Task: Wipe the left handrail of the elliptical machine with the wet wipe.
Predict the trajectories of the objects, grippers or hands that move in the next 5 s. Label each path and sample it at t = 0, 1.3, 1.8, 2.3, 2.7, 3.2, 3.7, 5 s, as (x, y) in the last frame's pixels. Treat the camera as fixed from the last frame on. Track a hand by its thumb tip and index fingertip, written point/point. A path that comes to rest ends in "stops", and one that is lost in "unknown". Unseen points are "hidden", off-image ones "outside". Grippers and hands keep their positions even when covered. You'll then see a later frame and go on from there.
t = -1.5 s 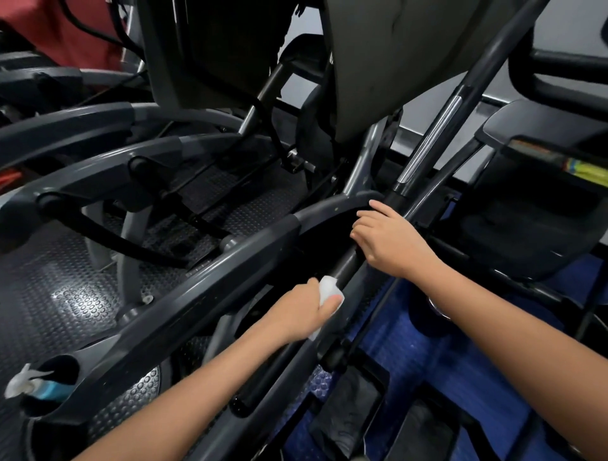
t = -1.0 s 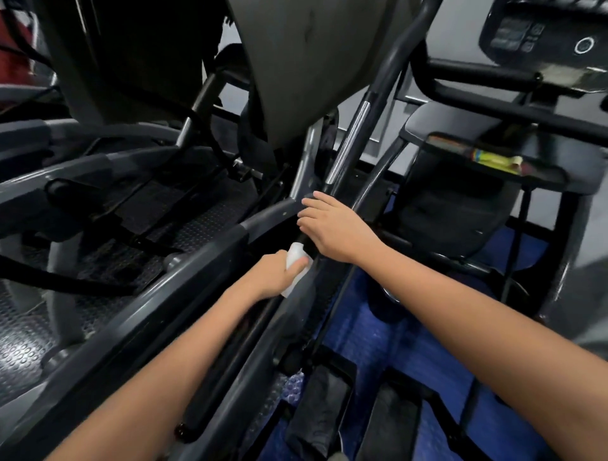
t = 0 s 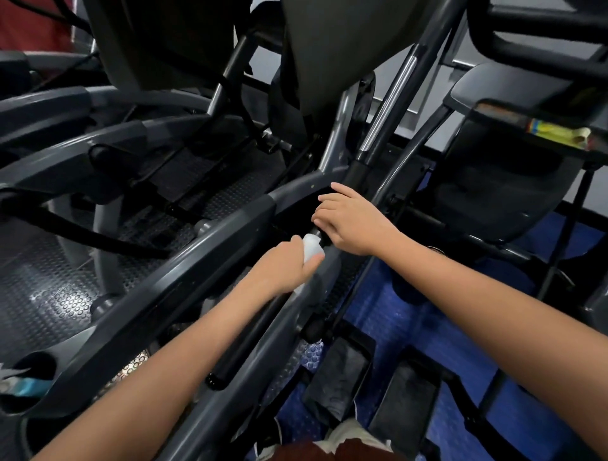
white wet wipe: (312, 251) (271, 307) (240, 348) (263, 311) (221, 371) (263, 320) (226, 364) (250, 336)
left hand: (321, 251)/(300, 253) (289, 282)/(291, 308) (256, 353)/(234, 352) (289, 286)/(293, 308) (249, 351)/(242, 374) (284, 310)/(269, 323) (255, 343)/(256, 364) (259, 345)/(243, 344)
right hand: (320, 220)/(318, 222) (286, 248)/(289, 262) (285, 244)/(304, 257) (279, 243)/(297, 257) (275, 250)/(300, 261) (278, 244)/(304, 256) (279, 244)/(305, 257) (284, 240)/(306, 254)

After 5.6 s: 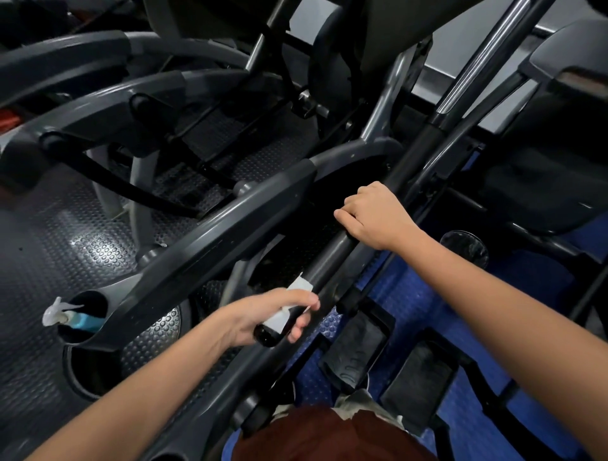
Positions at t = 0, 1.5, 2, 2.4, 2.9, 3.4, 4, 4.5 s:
white wet wipe: (290, 304) (305, 288) (304, 294) (305, 290) (299, 299) (320, 272) (275, 328) (329, 260)
left hand: (320, 302)/(317, 314) (328, 282)/(307, 301) (325, 278)/(316, 303) (329, 285)/(311, 298) (324, 282)/(316, 307) (339, 278)/(313, 277) (306, 306)/(302, 330) (342, 269)/(320, 265)

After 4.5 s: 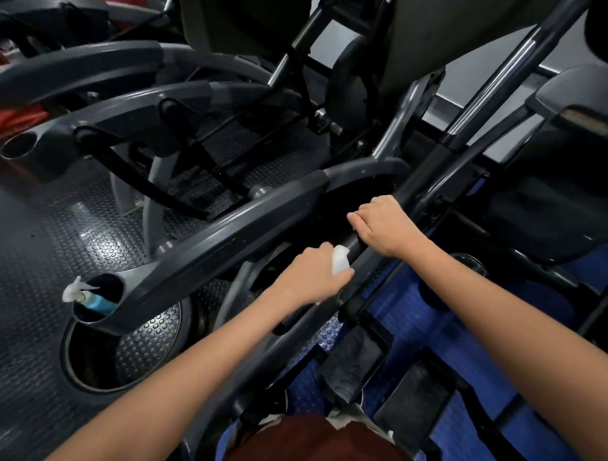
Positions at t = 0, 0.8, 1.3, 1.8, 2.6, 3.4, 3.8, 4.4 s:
white wet wipe: (339, 260) (337, 263) (298, 298) (336, 266) (299, 300) (301, 293) (316, 286) (311, 283)
left hand: (351, 269)/(330, 265) (352, 268)/(331, 262) (328, 292)/(321, 308) (344, 273)/(326, 264) (312, 312)/(292, 313) (333, 297)/(322, 307) (320, 299)/(303, 288) (340, 292)/(325, 299)

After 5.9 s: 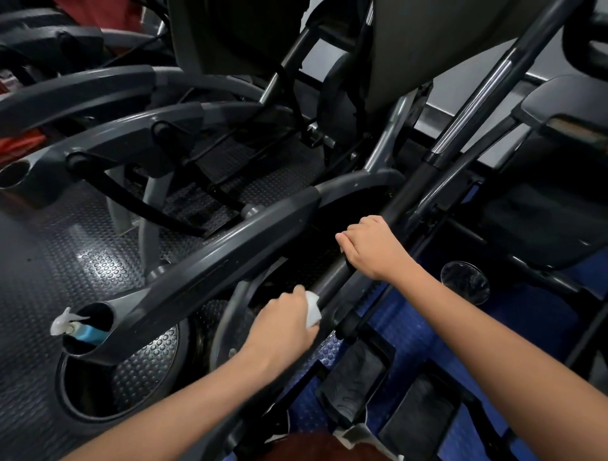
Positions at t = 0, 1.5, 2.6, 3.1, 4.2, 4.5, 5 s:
white wet wipe: (313, 309) (316, 294) (308, 304) (320, 294) (331, 282) (311, 299) (323, 297)
left hand: (320, 317)/(301, 303) (351, 301)/(334, 307) (341, 310)/(326, 319) (340, 305)/(322, 312) (355, 294)/(337, 299) (345, 295)/(331, 312) (330, 302)/(311, 293)

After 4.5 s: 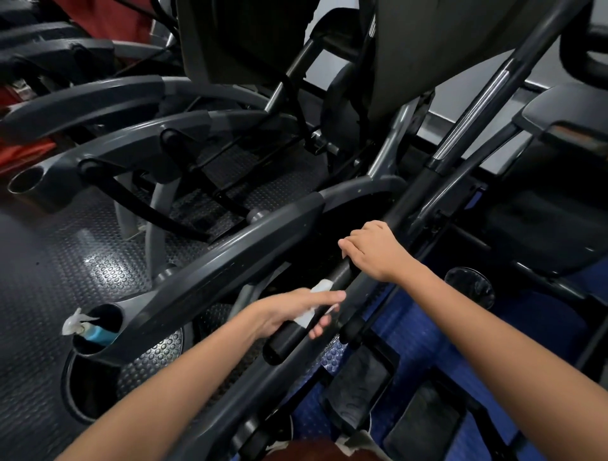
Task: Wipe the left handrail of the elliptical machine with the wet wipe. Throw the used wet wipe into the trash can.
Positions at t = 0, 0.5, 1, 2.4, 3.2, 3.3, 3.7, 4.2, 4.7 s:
white wet wipe: (315, 300) (327, 299) (316, 299) (296, 326) (325, 263) (335, 249) (499, 216) outside outside
left hand: (349, 296)/(336, 313) (335, 304)/(316, 295) (349, 299)/(336, 312) (319, 337)/(291, 350) (346, 260)/(319, 262) (356, 249)/(328, 247) (523, 227)/(479, 212) outside outside
right hand: (343, 237)/(347, 256) (343, 236)/(345, 257) (345, 237)/(347, 256) (344, 238)/(344, 258) (351, 233)/(349, 247) (370, 224)/(366, 237) (554, 222)/(531, 240) outside outside

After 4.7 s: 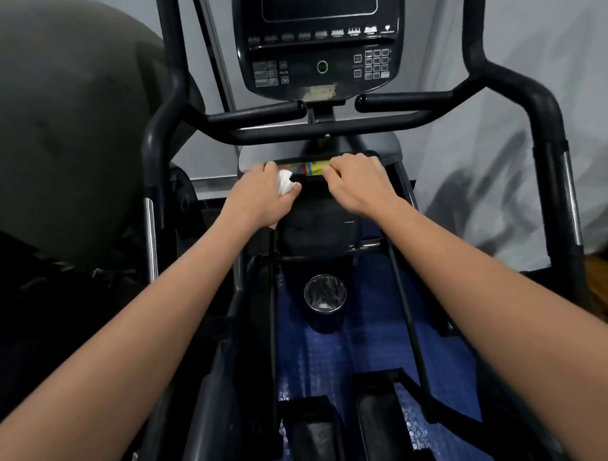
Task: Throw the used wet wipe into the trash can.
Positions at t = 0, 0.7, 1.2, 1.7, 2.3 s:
white wet wipe: (285, 183) (307, 245) (324, 274) (328, 284) (330, 295)
left hand: (299, 183)/(273, 178) (303, 249)/(298, 246) (322, 278)/(320, 275) (327, 287)/(324, 286) (323, 291)/(322, 292)
right hand: (330, 164)/(336, 182) (339, 237)/(336, 242) (343, 272)/(342, 274) (342, 279)/(341, 281) (341, 282)/(341, 284)

